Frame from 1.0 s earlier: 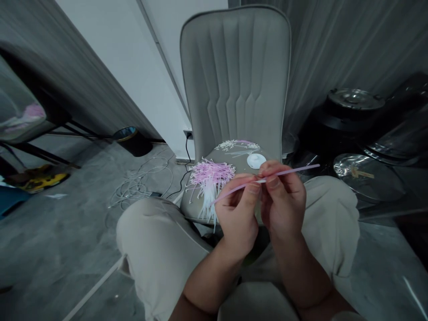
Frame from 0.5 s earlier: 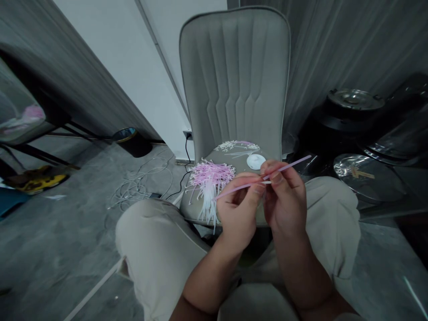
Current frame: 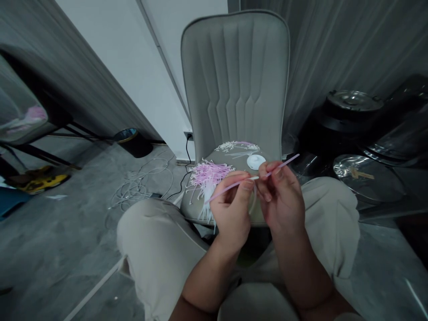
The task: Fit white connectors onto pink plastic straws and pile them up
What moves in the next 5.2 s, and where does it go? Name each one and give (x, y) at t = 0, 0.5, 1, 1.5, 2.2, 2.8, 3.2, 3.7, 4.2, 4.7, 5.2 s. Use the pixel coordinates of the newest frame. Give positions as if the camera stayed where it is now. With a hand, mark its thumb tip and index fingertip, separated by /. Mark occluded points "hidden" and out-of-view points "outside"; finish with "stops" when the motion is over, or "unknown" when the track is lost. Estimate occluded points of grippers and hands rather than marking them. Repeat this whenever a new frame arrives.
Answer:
pink and white T-shaped straw assembly: (255, 178) (259, 178) (264, 184) (266, 187) (266, 188) (271, 194) (272, 192) (272, 190) (269, 189) (268, 188) (264, 186)
left hand: (247, 181)/(248, 179) (251, 181)/(252, 179) (257, 187)/(257, 187) (258, 191)/(258, 189) (258, 192)/(258, 190) (264, 196)/(267, 196) (266, 195)/(267, 194) (266, 194)/(266, 193) (263, 193)/(264, 193) (264, 192)/(263, 192) (260, 192)/(259, 189)
right hand: (275, 168)/(268, 172) (268, 173)/(266, 171) (271, 180)/(268, 185) (274, 185)/(270, 188) (275, 185)/(271, 190) (283, 191)/(274, 198) (281, 190)/(275, 197) (281, 187)/(275, 193) (274, 186)/(272, 194) (274, 187)/(272, 194) (266, 185)/(267, 192)

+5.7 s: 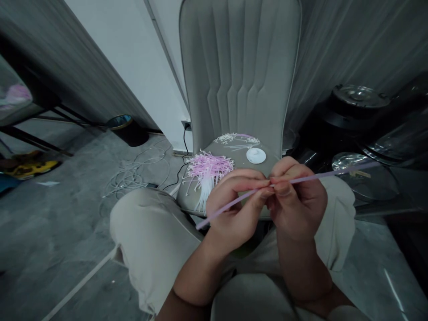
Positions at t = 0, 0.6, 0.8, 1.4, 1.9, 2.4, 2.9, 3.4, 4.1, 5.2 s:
pink and white T-shaped straw assembly: (272, 185) (269, 181) (269, 181) (275, 184) (267, 173) (265, 177) (268, 177) (261, 173) (260, 172) (257, 167)
left hand: (269, 190)/(269, 187) (267, 184)/(266, 183) (266, 185)/(265, 184) (279, 193)/(272, 189) (267, 176)/(265, 175) (265, 182)/(258, 178) (261, 175)/(266, 173) (249, 171)/(257, 171) (251, 169)/(253, 175) (251, 166)/(252, 171)
right hand: (275, 182)/(274, 193) (278, 177)/(273, 178) (275, 176)/(275, 182) (279, 183)/(284, 192) (279, 173)/(271, 171) (270, 180)/(269, 179) (266, 182)/(271, 180) (262, 177)/(265, 175) (261, 174)/(264, 173) (257, 170)/(258, 168)

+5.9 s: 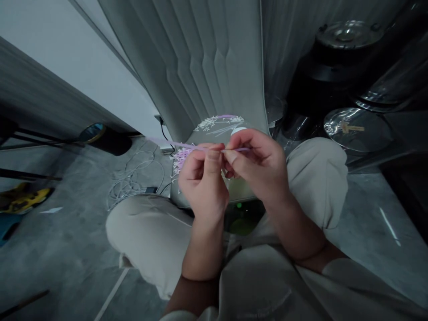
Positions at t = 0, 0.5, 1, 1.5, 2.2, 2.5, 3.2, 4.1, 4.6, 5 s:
pink and white T-shaped straw assembly: (223, 151) (233, 161) (226, 170) (231, 171) (230, 165) (231, 150) (254, 154) (252, 163) stops
left hand: (212, 152)/(222, 157) (213, 168)/(225, 185) (204, 167)/(218, 193) (215, 167)/(225, 191) (212, 157)/(223, 180) (217, 145)/(222, 167) (257, 161)/(258, 165) (259, 171)/(256, 180) (243, 179)/(228, 157) (171, 153)/(156, 146)
right hand: (226, 154)/(229, 152) (231, 162)/(233, 161) (227, 176)/(225, 174) (234, 180)/(228, 182) (228, 171)/(226, 170) (226, 152)/(229, 150) (253, 153)/(255, 154) (262, 143)/(261, 143) (253, 135)/(274, 124) (263, 110)/(270, 102)

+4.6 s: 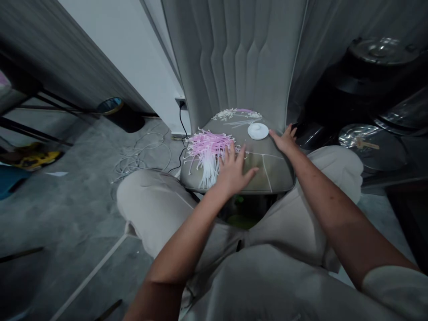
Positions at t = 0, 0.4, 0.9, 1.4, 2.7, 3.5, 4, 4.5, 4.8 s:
left hand: (256, 169)/(244, 146) (188, 134)/(174, 125) (200, 109)/(184, 98) (200, 107)/(194, 104) (243, 121)/(247, 121) (250, 123)/(248, 125) (249, 124)/(247, 126) (248, 125)/(246, 125) (247, 118)/(243, 121)
right hand: (269, 132)/(290, 125) (284, 109)/(291, 103) (273, 103)/(291, 90) (275, 101)/(281, 96) (272, 102)/(281, 99) stops

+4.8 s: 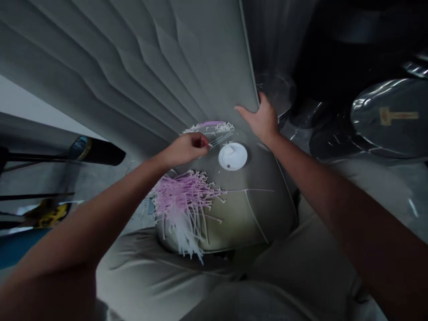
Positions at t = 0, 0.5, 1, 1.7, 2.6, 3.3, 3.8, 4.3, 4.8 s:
small white connector: (209, 144) (247, 207) (242, 209) (242, 209) (242, 209) (242, 209) (242, 209) (242, 209) hidden
small white connector: (209, 144) (247, 207) (243, 204) (243, 204) (243, 204) (243, 204) (243, 204) (243, 204) hidden
left hand: (210, 149)/(207, 151) (243, 211)/(243, 209) (239, 232)/(240, 223) (243, 258)/(248, 246) outside/(251, 287) (204, 301)/(209, 244) outside/(240, 267) (130, 298)/(143, 252) (242, 222)/(243, 209)

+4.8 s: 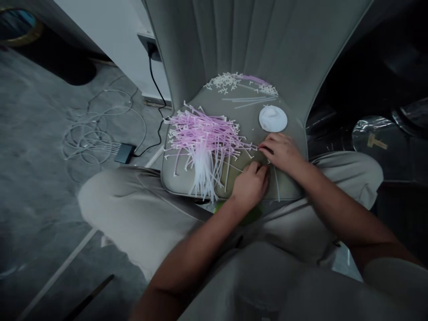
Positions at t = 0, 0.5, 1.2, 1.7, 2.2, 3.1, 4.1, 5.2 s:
pink and white T-shaped straw assembly: (275, 152) (280, 154) (282, 160) (281, 159) (282, 162) stops
left hand: (268, 175)/(268, 167) (269, 171)/(266, 169) (264, 169)/(263, 168) (258, 157)/(256, 154) (260, 158)/(256, 151) (257, 157)/(254, 153) (258, 157)/(256, 155) (258, 158)/(256, 157)
right hand: (262, 150)/(260, 147) (271, 153)/(269, 152) (270, 156)/(265, 155) (269, 155)/(267, 155) (268, 159)/(261, 158) (265, 159)/(261, 158) (263, 160)/(259, 163) (262, 161)/(256, 161)

